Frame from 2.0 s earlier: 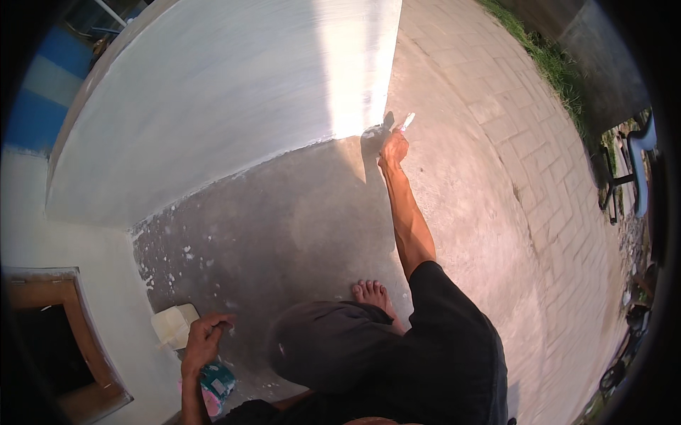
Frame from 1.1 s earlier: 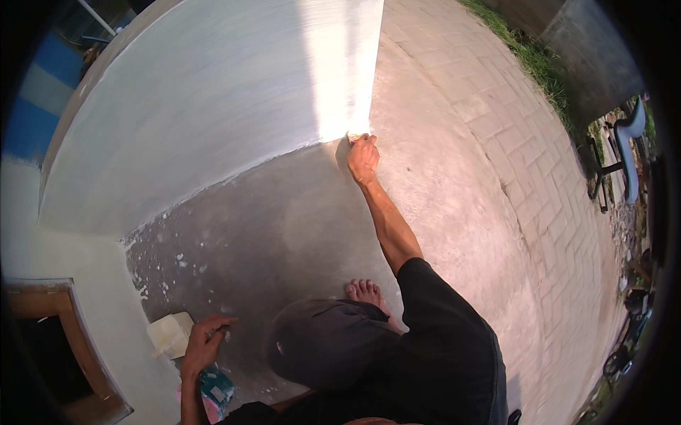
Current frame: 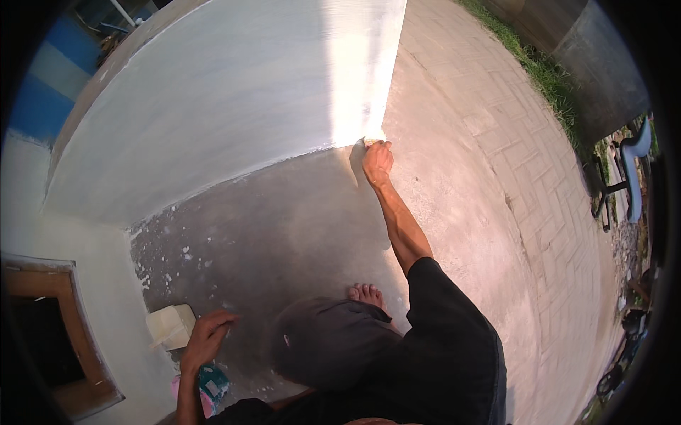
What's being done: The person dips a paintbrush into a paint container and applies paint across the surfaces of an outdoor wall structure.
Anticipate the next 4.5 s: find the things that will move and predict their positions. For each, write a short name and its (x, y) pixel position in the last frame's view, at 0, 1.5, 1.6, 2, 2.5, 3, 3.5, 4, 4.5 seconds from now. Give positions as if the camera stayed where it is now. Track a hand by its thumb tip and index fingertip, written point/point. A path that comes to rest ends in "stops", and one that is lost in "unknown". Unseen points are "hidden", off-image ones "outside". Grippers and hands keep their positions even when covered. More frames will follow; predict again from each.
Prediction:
pink-handled paintbrush: (373, 141) (194, 205) (199, 198) (403, 129) (201, 193) (406, 115) (194, 172) (383, 86) (137, 265)
left hand: (226, 327)/(237, 317) (227, 338)/(238, 324) (224, 340)/(235, 326) (229, 331)/(244, 318) (230, 327)/(246, 316) (239, 322)/(254, 312) (236, 323)/(252, 311) (254, 310)/(267, 299) (246, 305)/(253, 309)
right hand: (373, 150)/(377, 148) (202, 206)/(204, 198) (203, 203)/(205, 196) (391, 136)/(394, 135) (206, 199)/(208, 191) (401, 121)/(401, 119) (200, 178)/(204, 172) (380, 83)/(380, 88) (144, 264)/(144, 260)

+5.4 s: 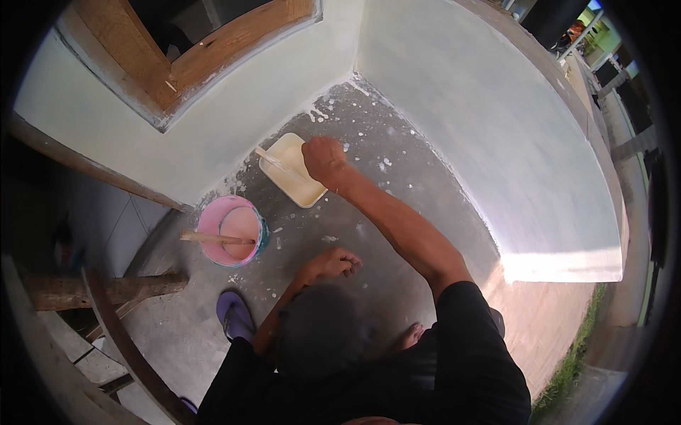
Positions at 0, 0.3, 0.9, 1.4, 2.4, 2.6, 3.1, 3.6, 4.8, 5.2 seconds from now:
pink-handled paintbrush: hidden hidden hidden hidden (564, 176) (583, 202) (589, 221) (602, 240) (599, 239) (557, 163)
left hand: (348, 267)/(358, 267) (338, 268)/(348, 266) (345, 272)/(357, 270) (343, 271)/(355, 270) (413, 267)/(411, 264) (426, 285)/(419, 276) (389, 274)/(387, 268) (377, 262)/(372, 255) (379, 269)/(375, 261) (377, 275)/(373, 269)
right hand: (313, 158)/(312, 159) (287, 182)/(289, 183) (321, 155)/(320, 152) (299, 183)/(301, 180) (564, 201)/(566, 195) (580, 224)/(583, 219) (570, 235)/(575, 232) (597, 260)/(599, 257) (585, 248)/(587, 246) (557, 187)/(556, 183)

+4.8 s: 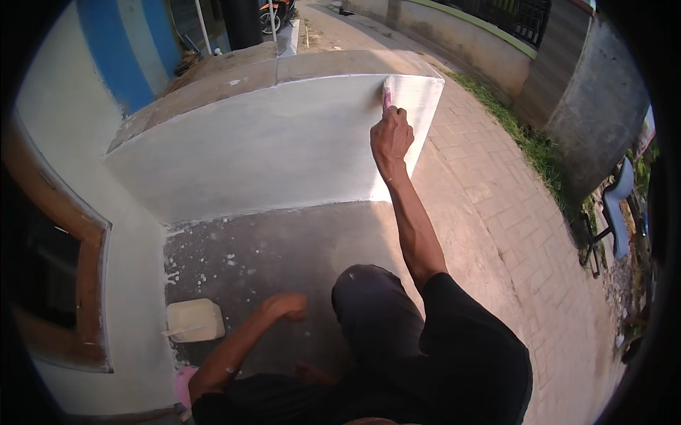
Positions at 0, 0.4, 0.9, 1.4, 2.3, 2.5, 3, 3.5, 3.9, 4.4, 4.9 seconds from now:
pink-handled paintbrush: (387, 100) (292, 120) (348, 120) (379, 123) (389, 132) (437, 136) (282, 155) (396, 156) (305, 170) (404, 170) (198, 315)
left hand: (300, 315)/(295, 314) (301, 321)/(298, 320) (302, 322)/(295, 321) (302, 326)/(296, 325) (302, 324)/(300, 323) (305, 324)/(303, 323) (308, 326)/(309, 323) (307, 326)/(303, 325) (305, 329)/(302, 328) (319, 322)/(315, 324) (327, 316)/(327, 324)
right hand: (387, 120)/(387, 117) (311, 131)/(309, 129) (346, 144)/(347, 140) (394, 136)/(397, 132) (402, 148)/(403, 143) (435, 150)/(436, 149) (297, 163)/(296, 159) (392, 170)/(394, 166) (320, 181)/(319, 177) (416, 177)/(417, 172) (199, 308)/(202, 307)

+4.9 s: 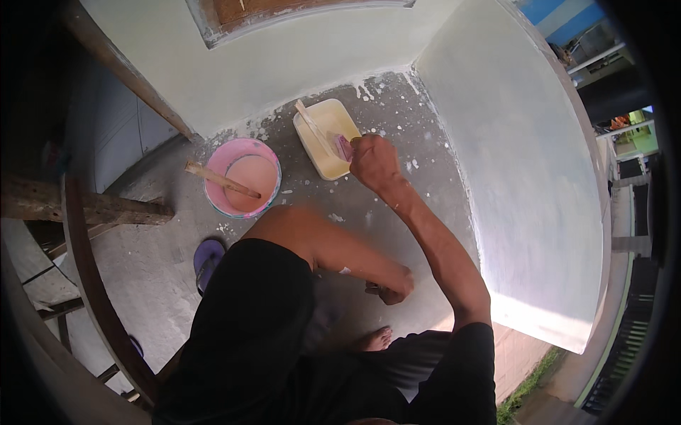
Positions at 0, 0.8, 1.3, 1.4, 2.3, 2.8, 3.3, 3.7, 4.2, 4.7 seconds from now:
pink-handled paintbrush: (344, 148) hidden hidden hidden hidden hidden hidden hidden hidden (483, 189)
left hand: (381, 293)/(372, 295) (367, 284)/(365, 283) (356, 283)/(354, 281) (359, 288)/(357, 286) (352, 281)/(346, 279) (352, 283)/(348, 280) (348, 277)/(346, 273) (351, 274)/(350, 271) (348, 271)/(349, 268) (348, 262)/(345, 255)
right hand: (357, 150)/(356, 151) (348, 136)/(348, 135) (327, 152)/(330, 149) (324, 160)/(331, 155) (324, 148)/(326, 145) (350, 137)/(350, 135) (328, 154)/(332, 149) (350, 137)/(351, 134) (325, 149)/(328, 144) (485, 213)/(489, 204)

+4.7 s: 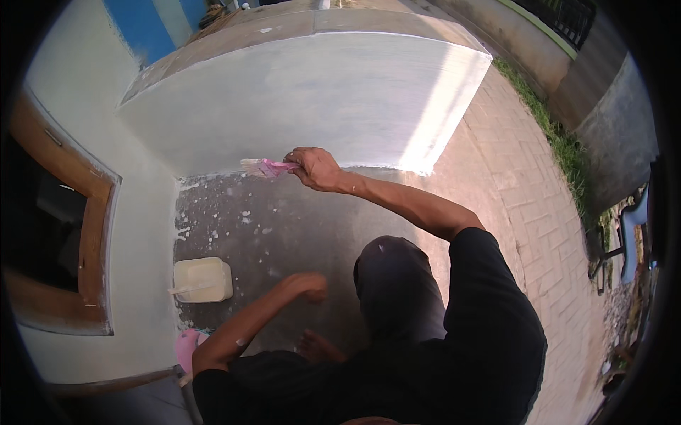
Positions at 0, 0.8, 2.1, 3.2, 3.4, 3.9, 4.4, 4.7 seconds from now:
pink-handled paintbrush: (269, 168) (411, 137) (383, 144) (464, 175) (383, 153) (343, 143) (326, 136) (299, 128)
left hand: (316, 297)/(311, 296) (313, 300)/(316, 295) (295, 304)/(302, 288) (299, 298)/(299, 295) (289, 303)/(291, 297) (298, 300)/(294, 300) (301, 296)/(300, 293) (293, 296)/(291, 298)
right hand: (293, 170)/(288, 163) (401, 154)/(409, 147) (400, 163)/(401, 156) (453, 182)/(457, 180) (368, 165)/(375, 162) (358, 160)/(357, 152) (322, 162)/(328, 149) (317, 140)/(315, 134)

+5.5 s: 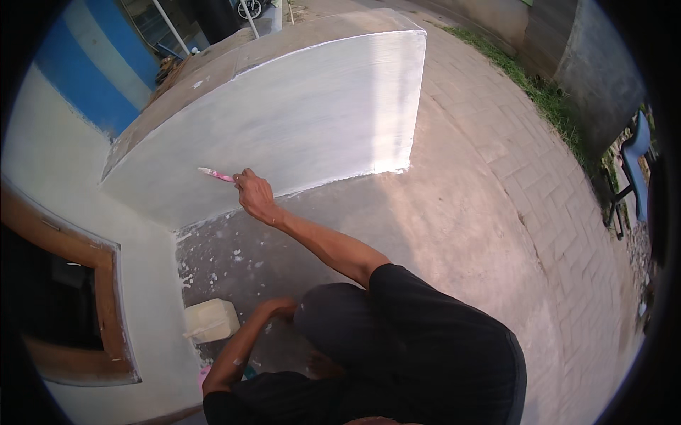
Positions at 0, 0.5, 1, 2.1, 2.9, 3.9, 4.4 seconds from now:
pink-handled paintbrush: (219, 175) (438, 107) (243, 138) (184, 245) (208, 305) (203, 313) hidden
left hand: (295, 313)/(294, 314) (296, 305)/(294, 306) (298, 303)/(294, 303) (302, 295)/(305, 300) (324, 291)/(329, 295) (324, 300)/(329, 307) (322, 308)/(322, 308)
right hand: (239, 184)/(236, 179) (429, 122)/(435, 117) (266, 145)/(263, 142) (195, 230)/(194, 226) (206, 301)/(207, 295) (201, 305)/(205, 301) (210, 331)/(210, 328)

